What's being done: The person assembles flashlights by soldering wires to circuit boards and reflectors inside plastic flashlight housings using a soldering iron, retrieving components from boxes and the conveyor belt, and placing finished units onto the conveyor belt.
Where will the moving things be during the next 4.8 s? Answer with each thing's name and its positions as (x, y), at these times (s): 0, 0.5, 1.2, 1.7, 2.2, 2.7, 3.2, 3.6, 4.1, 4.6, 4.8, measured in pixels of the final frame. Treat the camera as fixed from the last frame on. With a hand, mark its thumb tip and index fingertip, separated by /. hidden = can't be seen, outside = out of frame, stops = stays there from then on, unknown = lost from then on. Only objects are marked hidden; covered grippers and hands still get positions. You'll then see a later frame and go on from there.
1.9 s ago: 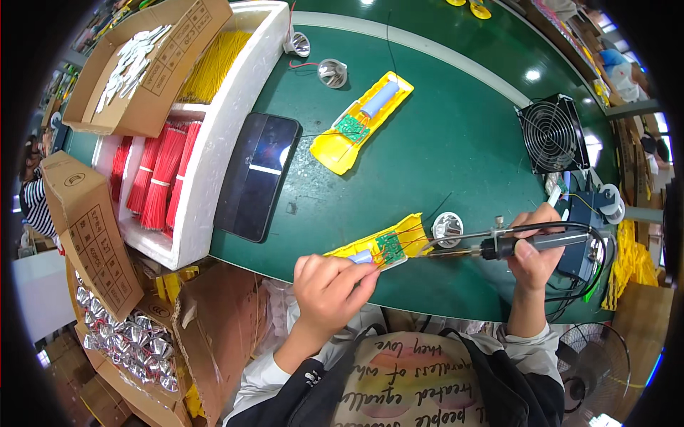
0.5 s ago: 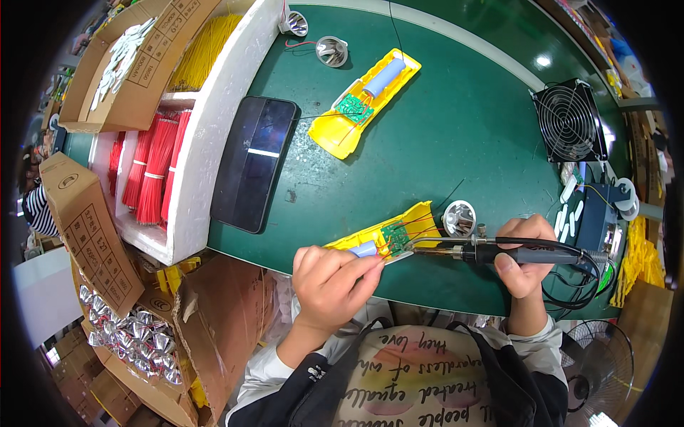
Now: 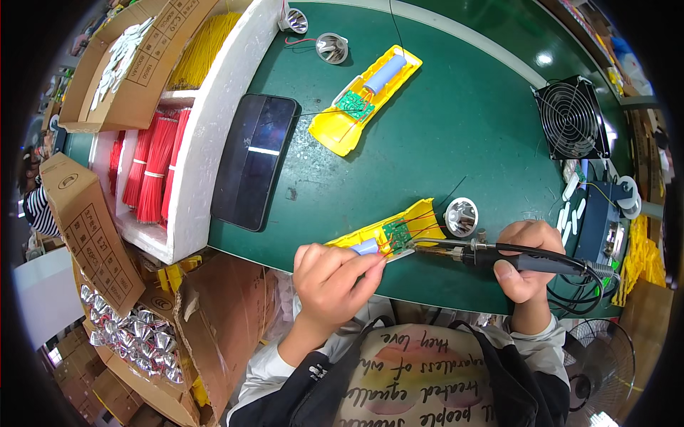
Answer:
soldering iron: (497, 257) (497, 257) (551, 235) (570, 214) (569, 211) (580, 205) (562, 210) (562, 212) (579, 213) (601, 221) (602, 215)
yellow flashlight housing: (386, 235) (385, 235) (384, 235) (383, 233) (386, 232) (391, 157) outside outside stops
yellow flashlight housing: hidden hidden hidden hidden hidden outside outside outside outside (464, 66) (460, 98)
yellow flashlight housing: hidden hidden hidden hidden outside outside outside outside outside (488, 97) (486, 132)
silver reflector with wires: (462, 217) (462, 217) (462, 217) (462, 217) (462, 217) (498, 145) outside outside stops
left hand: (370, 261)/(372, 259) (370, 260)/(371, 259) (366, 258)/(369, 256) (361, 258)/(362, 255) (369, 256)/(366, 247) (363, 198)/(348, 144) outside outside outside (451, 109)/(446, 104) (449, 155)/(442, 148)
right hand: (494, 264)/(513, 249) (496, 264)/(515, 249) (563, 240)/(570, 227) (581, 213)/(582, 209) (582, 209)/(581, 209) (591, 207)/(589, 209) (568, 213)/(569, 215) (568, 213)/(568, 214) (587, 215)/(585, 216) (605, 222)/(606, 221) (606, 216)/(607, 216)

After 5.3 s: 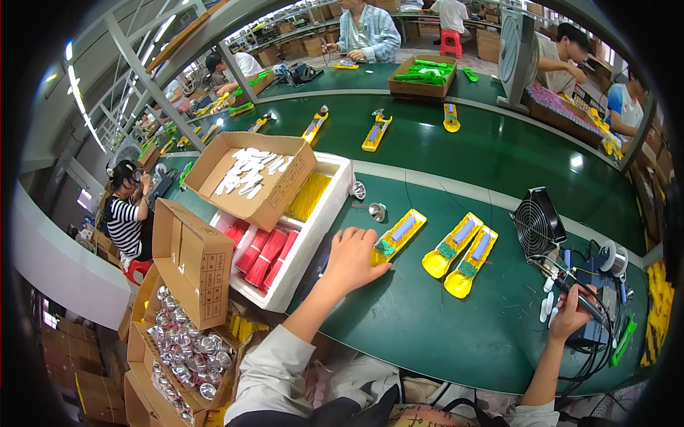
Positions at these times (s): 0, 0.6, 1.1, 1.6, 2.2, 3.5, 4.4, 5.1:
soldering iron: (569, 286) (565, 287) (566, 286) (566, 286) (560, 341) (488, 350) (473, 343) (483, 352)
yellow flashlight housing: (393, 238) (397, 236) (417, 278) (425, 292) stops
silver reflector with wires: (377, 211) (377, 211) (377, 211) (377, 211) (367, 277) (397, 344) stops
left hand: (386, 261)/(375, 239) (388, 262)/(373, 245) (414, 309)/(405, 308) (358, 198)/(356, 216) (364, 259)/(366, 261) (408, 334)/(405, 332) stops
right hand: (576, 286)/(579, 287) (571, 284)/(574, 287) (570, 283)/(572, 287) (575, 283)/(575, 286) (567, 338)/(569, 339) (498, 346)/(504, 349) (476, 343)/(484, 342) (487, 352)/(496, 349)

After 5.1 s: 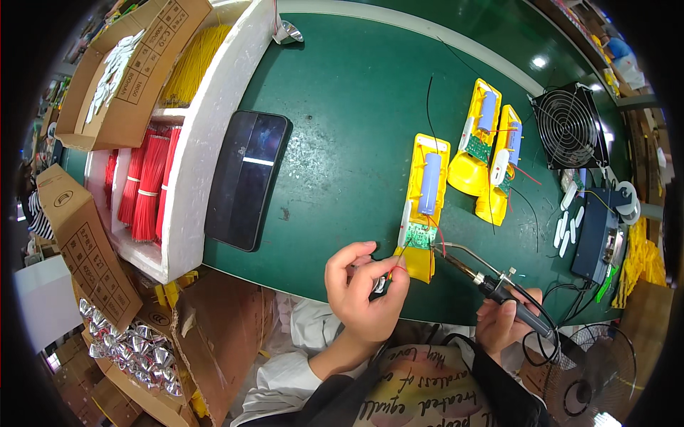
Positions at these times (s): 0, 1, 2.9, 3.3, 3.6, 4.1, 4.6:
soldering iron: (500, 296) (502, 285) (503, 283) (510, 287) (514, 290) (527, 298) (551, 291)
yellow flashlight housing: (423, 206) (423, 206) (423, 206) (423, 206) (423, 206) (421, 207) (368, 97)
left hand: (394, 264)/(392, 262) (405, 267)/(407, 259) (404, 266)/(407, 255) (404, 265)/(408, 254) (405, 266)/(407, 256) (409, 272)/(394, 254) (368, 145)/(337, 122)
right hand: (510, 303)/(514, 290) (515, 290)/(516, 280) (513, 285)/(520, 278) (522, 289)/(528, 280) (528, 291)/(532, 286) (539, 301)/(539, 295) (564, 297)/(559, 290)

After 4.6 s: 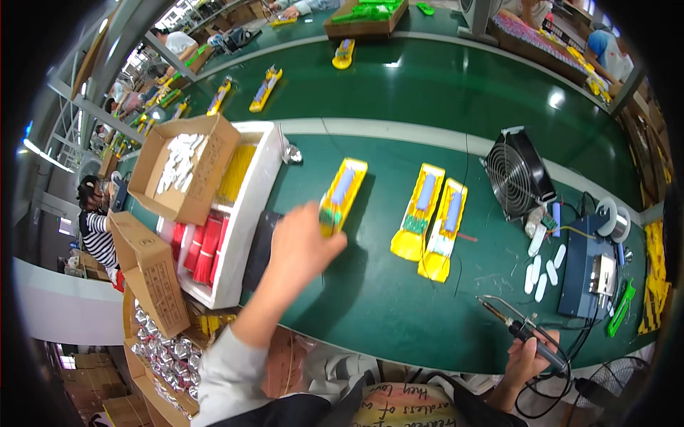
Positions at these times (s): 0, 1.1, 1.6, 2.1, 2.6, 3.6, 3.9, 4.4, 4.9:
soldering iron: (524, 334) (540, 323) (535, 346) (520, 347) (493, 343) (481, 352) (443, 355) (433, 339) (434, 338)
yellow flashlight housing: (340, 199) (370, 77) (370, 77) (370, 77) (370, 77) (370, 77) (370, 77) hidden hidden
yellow flashlight housing: (343, 53) (331, 74) (368, 270) (369, 277) stops
silver reflector with wires: (292, 154) (292, 154) (292, 154) (306, 221) (327, 304) (336, 326) (347, 327) stops
left hand: (338, 233)/(318, 219) (330, 88)/(325, 86) (366, 310)/(359, 304) (306, 149)/(294, 145) (326, 292)/(319, 280) (352, 316)/(348, 315) (361, 320)/(357, 319) stops
right hand: (535, 338)/(537, 332) (546, 328)/(541, 329) (540, 348)/(535, 346) (525, 346)/(527, 344) (496, 341)/(502, 343) (487, 353)/(495, 351) (445, 362)/(465, 353) (431, 342)/(450, 336) unknown

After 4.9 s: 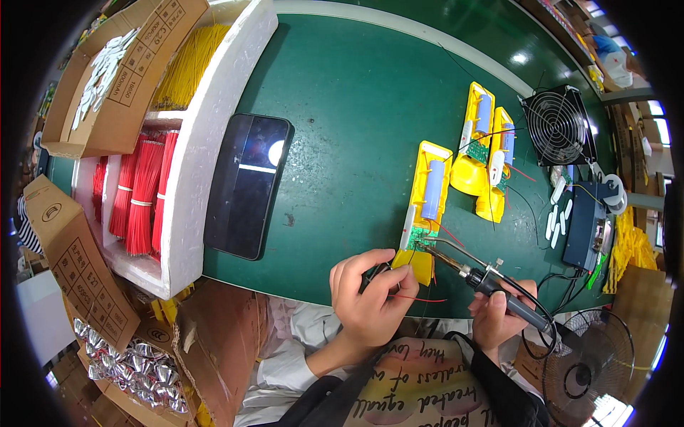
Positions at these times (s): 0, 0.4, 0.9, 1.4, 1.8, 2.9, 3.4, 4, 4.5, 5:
soldering iron: (492, 289) (492, 288) (493, 290) (495, 293) (508, 300) (520, 302) (520, 314) (498, 293) stops
silver reflector with wires: (382, 280) (382, 280) (382, 280) (387, 284) (398, 282) (394, 284) (398, 297) (399, 292) stops
left hand: (401, 270)/(402, 269) (401, 269)/(402, 269) (401, 268)/(400, 269) (399, 268)/(398, 269) (397, 261)/(398, 256) (409, 298)/(408, 291) (403, 282)/(406, 277) stops

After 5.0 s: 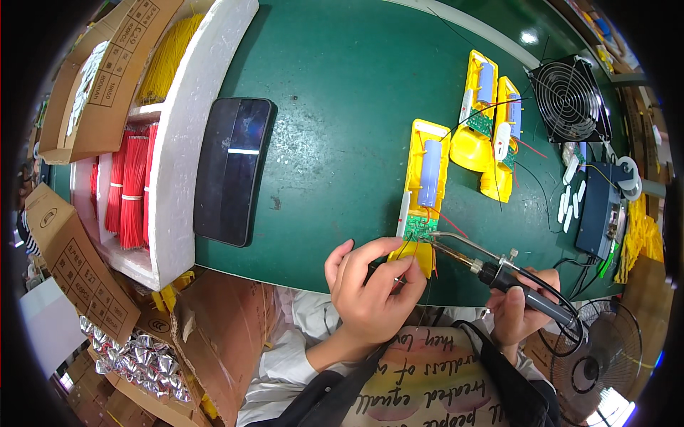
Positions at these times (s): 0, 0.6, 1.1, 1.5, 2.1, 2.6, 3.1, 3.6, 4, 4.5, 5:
soldering iron: (504, 281) (512, 282) (519, 291) (525, 288) (537, 276) (541, 263) (542, 263) (543, 260) (549, 251) hidden hidden
yellow flashlight housing: (476, 110) (476, 110) (476, 110) (476, 110) (476, 110) (476, 110) (476, 110) (452, 105) (344, 180) (356, 170) (356, 170)
yellow flashlight housing: (423, 196) (423, 196) (423, 196) (423, 196) (414, 200) (336, 46) outside outside stops
silver reflector with wires: (393, 279) (392, 279) (383, 273) (380, 281) (369, 279) (308, 140) (320, 30) outside stops
left hand: (405, 265)/(406, 262) (406, 265)/(406, 262) (400, 254)/(401, 248) (393, 252)/(392, 247) (390, 249)/(375, 239) (342, 80)/(307, 70) outside (435, 138)/(411, 141) (316, 237)/(300, 241) (104, 332)/(81, 329) (120, 341)/(106, 347)
right hand: (512, 288)/(525, 274) (520, 292)/(532, 277) (526, 301)/(536, 284) (530, 296)/(537, 283) (544, 279)/(544, 275) (543, 267)/(545, 262) (546, 266)/(540, 266) (551, 264)/(549, 259) (557, 256)/(554, 253) (565, 248)/(558, 247) (563, 241)/(557, 240)

